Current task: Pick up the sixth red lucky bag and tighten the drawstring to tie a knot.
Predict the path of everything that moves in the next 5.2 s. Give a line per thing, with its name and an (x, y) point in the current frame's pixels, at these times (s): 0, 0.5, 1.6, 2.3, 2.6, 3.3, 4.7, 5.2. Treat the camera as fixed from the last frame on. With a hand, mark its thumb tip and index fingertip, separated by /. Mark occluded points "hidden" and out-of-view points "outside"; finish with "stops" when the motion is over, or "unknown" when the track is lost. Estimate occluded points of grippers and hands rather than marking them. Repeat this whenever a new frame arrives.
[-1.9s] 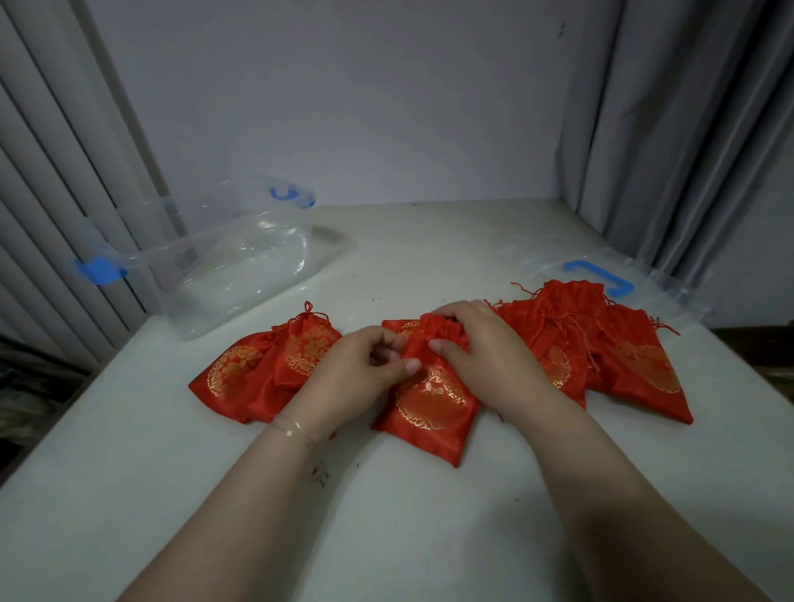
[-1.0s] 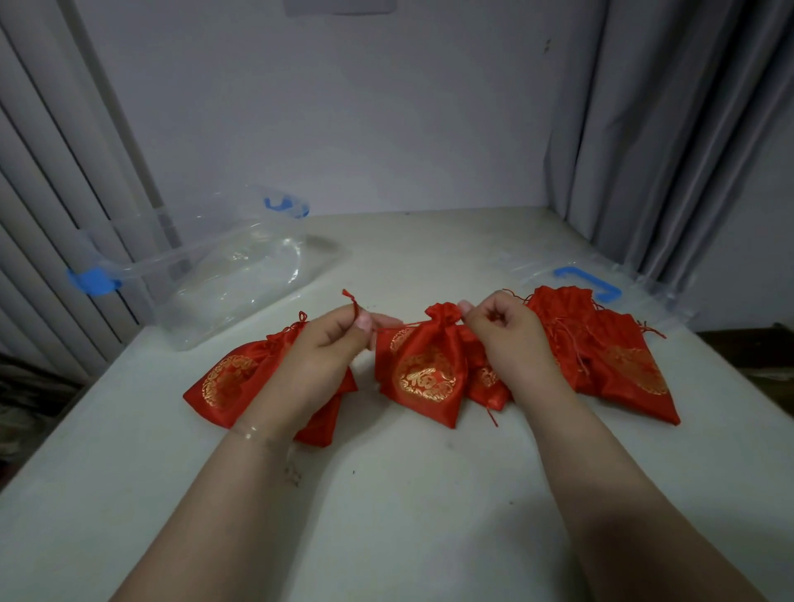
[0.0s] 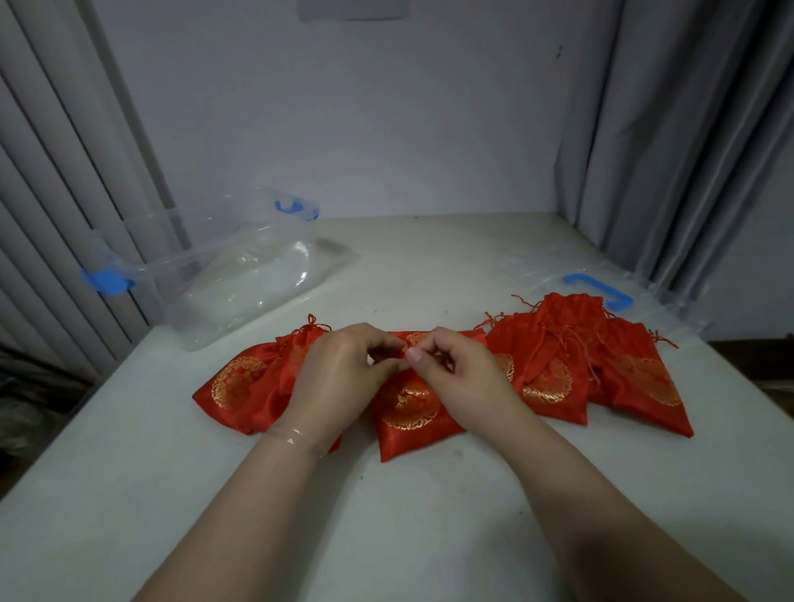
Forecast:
red drawstring bag with gold emblem: (414, 410) (421, 404) (420, 404) (403, 432) (410, 411) (428, 419) (409, 410) (395, 429)
left hand: (405, 361)/(406, 343) (408, 353)/(420, 350) (396, 359)/(400, 349) (412, 345)/(415, 344) (409, 340)/(409, 347) (429, 339)/(433, 360) (409, 354)/(407, 345) (405, 349)/(411, 339)
right hand: (406, 349)/(411, 365) (423, 342)/(414, 323) (422, 363)/(427, 373) (432, 353)/(415, 343) (452, 341)/(450, 342) (435, 344)/(432, 343) (422, 344)/(426, 352) (416, 346)/(417, 351)

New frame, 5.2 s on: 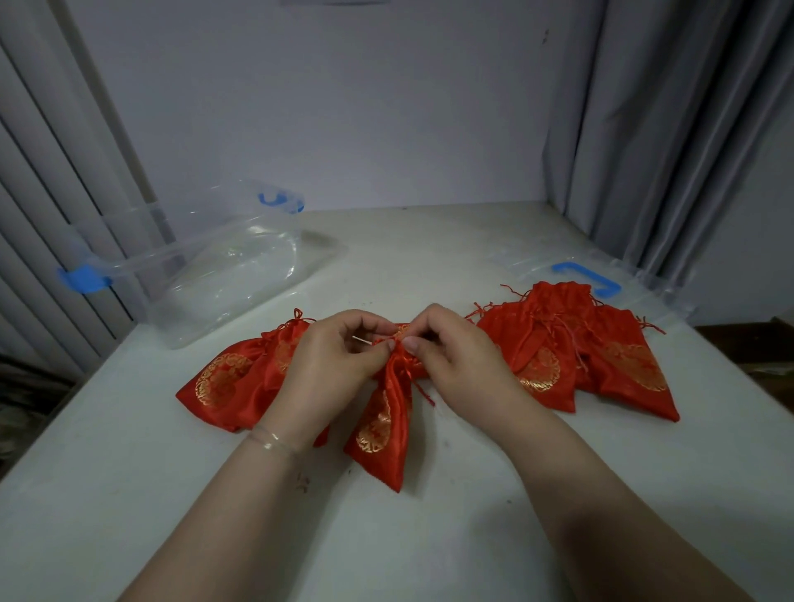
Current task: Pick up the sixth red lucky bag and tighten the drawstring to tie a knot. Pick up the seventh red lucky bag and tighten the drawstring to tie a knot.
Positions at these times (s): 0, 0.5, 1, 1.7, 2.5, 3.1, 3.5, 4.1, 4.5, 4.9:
red drawstring bag with gold emblem: (382, 423) (394, 420) (392, 409) (318, 348) (273, 359) stops
red drawstring bag with gold emblem: (407, 333) (407, 333) (407, 333) (416, 352) (396, 364) (390, 370) (420, 378) (448, 398) (411, 411) (429, 437)
left hand: (392, 342)/(398, 332) (403, 345)/(411, 338) (394, 339)/(390, 342) (299, 292)/(289, 295) (350, 299)/(373, 326) (367, 310)/(371, 309) (341, 305)/(357, 331) (414, 329)/(424, 356) (380, 337)/(393, 346) (377, 368)/(404, 363)
right hand: (403, 339)/(403, 344) (410, 354)/(402, 348) (423, 342)/(425, 350) (439, 346)/(425, 335) (439, 332)/(404, 327) (439, 302)/(423, 310) (445, 307)/(474, 330) (436, 329)/(466, 343) (415, 313)/(422, 349) (370, 361)/(383, 376)

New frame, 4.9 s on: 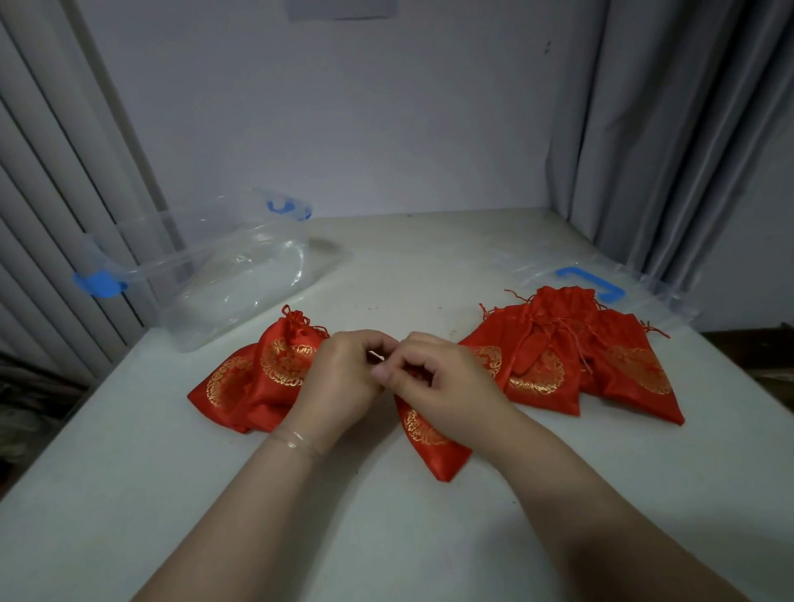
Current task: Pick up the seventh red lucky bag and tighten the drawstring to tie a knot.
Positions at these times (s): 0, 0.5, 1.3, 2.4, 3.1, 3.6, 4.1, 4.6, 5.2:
red drawstring bag with gold emblem: (433, 434) (436, 418) (426, 391) (394, 413) (413, 407) (398, 400) (403, 408) (393, 415) (393, 406)
left hand: (382, 370)/(408, 365) (418, 354)/(424, 349) (390, 340)/(386, 330) (399, 340)/(413, 338) (424, 346)/(424, 363) (411, 339)/(406, 337) (406, 346)/(407, 335) (412, 346)/(419, 342) (398, 345)/(402, 334)
right hand: (375, 362)/(388, 377) (421, 342)/(407, 339) (427, 349)/(436, 359) (420, 347)/(420, 350) (428, 343)/(435, 348) (421, 338)/(423, 335) (408, 346)/(403, 339) (417, 340)/(395, 326) (407, 341)/(403, 348)

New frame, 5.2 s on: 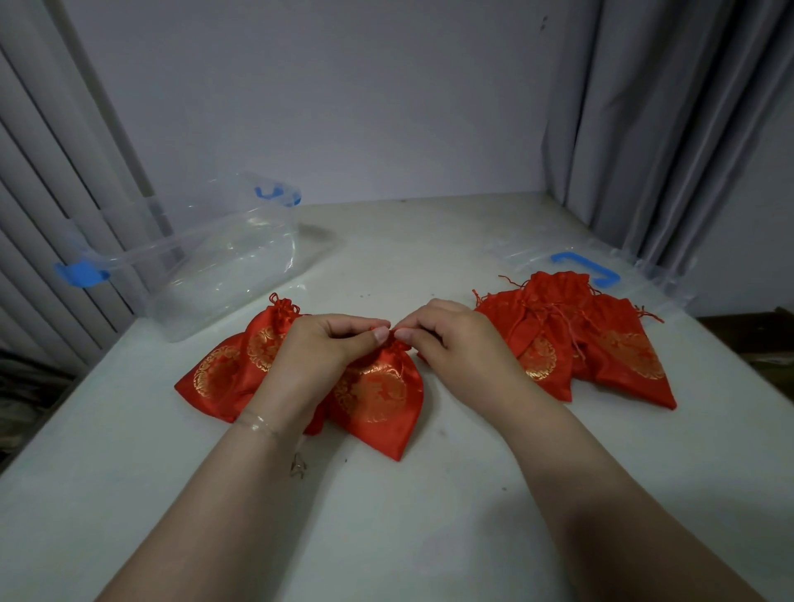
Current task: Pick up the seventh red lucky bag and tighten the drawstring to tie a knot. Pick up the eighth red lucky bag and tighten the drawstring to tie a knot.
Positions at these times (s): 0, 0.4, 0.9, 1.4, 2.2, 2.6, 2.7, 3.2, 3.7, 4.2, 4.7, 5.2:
red drawstring bag with gold emblem: (381, 395) (379, 387) (385, 406) (377, 394) (382, 386) (387, 389) (389, 391) (324, 356) (297, 321) stops
red drawstring bag with gold emblem: (494, 314) (494, 314) (494, 314) (494, 314) (494, 314) (494, 314) (494, 314) (449, 348) (447, 337) (354, 331) (407, 359) (435, 359)
left hand: (387, 333)/(390, 322) (385, 342)/(381, 333) (395, 346)/(391, 327) (386, 324)/(397, 318) (383, 321)/(383, 323) (393, 333)/(386, 339) (401, 346)/(386, 345) (313, 315)/(302, 312) (392, 312)/(397, 321) (348, 311)/(356, 302) (354, 290)/(395, 312) (358, 294)/(378, 330)
right hand: (395, 329)/(391, 336) (396, 340)/(395, 343) (401, 329)/(393, 333) (403, 313)/(401, 325) (414, 330)/(417, 332) (422, 323)/(423, 321) (421, 323)/(419, 321) (435, 338)/(445, 316) (449, 332)/(445, 340) (371, 331)/(373, 322) (420, 292)/(420, 326) (482, 277)/(460, 297)

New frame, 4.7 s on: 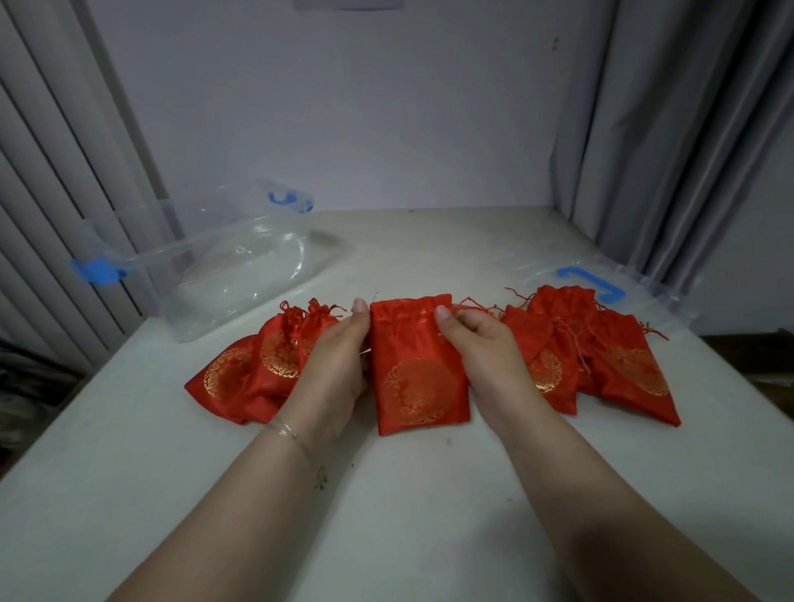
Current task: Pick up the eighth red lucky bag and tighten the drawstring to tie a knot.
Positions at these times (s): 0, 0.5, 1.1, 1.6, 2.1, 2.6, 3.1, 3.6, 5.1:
red drawstring bag with gold emblem: (418, 366) (446, 367) (424, 411) (418, 426) (432, 415) (422, 405) (425, 403) (409, 408) (406, 413)
left hand: (368, 296)/(407, 319) (372, 301)/(390, 337) (390, 313)/(413, 334) (402, 355)/(402, 368) (412, 347)/(424, 339) (397, 335)/(403, 328) (395, 350)/(397, 341) (405, 329)/(407, 323) (404, 316)/(400, 348)
right hand: (432, 301)/(430, 334) (493, 289)/(471, 307) (446, 316)/(438, 340) (386, 343)/(388, 352) (417, 331)/(406, 329) (445, 299)/(456, 344) (428, 317)/(421, 306) (416, 329)/(402, 320) (421, 335)/(419, 335)

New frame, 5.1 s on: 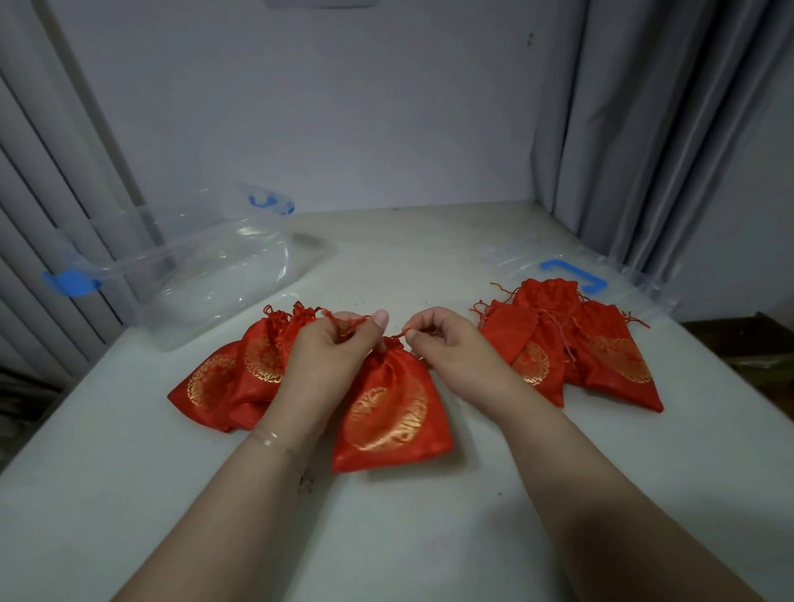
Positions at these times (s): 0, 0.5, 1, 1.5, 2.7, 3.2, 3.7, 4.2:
red drawstring bag with gold emblem: (392, 412) (360, 432) (378, 421) (372, 413) (403, 415) (370, 421) (375, 416) (370, 419)
left hand: (387, 315)/(384, 347) (396, 357)/(391, 358) (388, 340)/(392, 337) (377, 333)/(379, 327) (386, 351)/(384, 340) (380, 345)/(392, 337) (395, 340)/(399, 335) (400, 347)/(401, 347)
right hand: (405, 333)/(404, 333) (389, 346)/(377, 347) (401, 333)/(394, 345) (408, 309)/(421, 349) (412, 318)/(392, 311) (390, 338)/(395, 347) (404, 331)/(397, 321) (404, 349)/(405, 352)

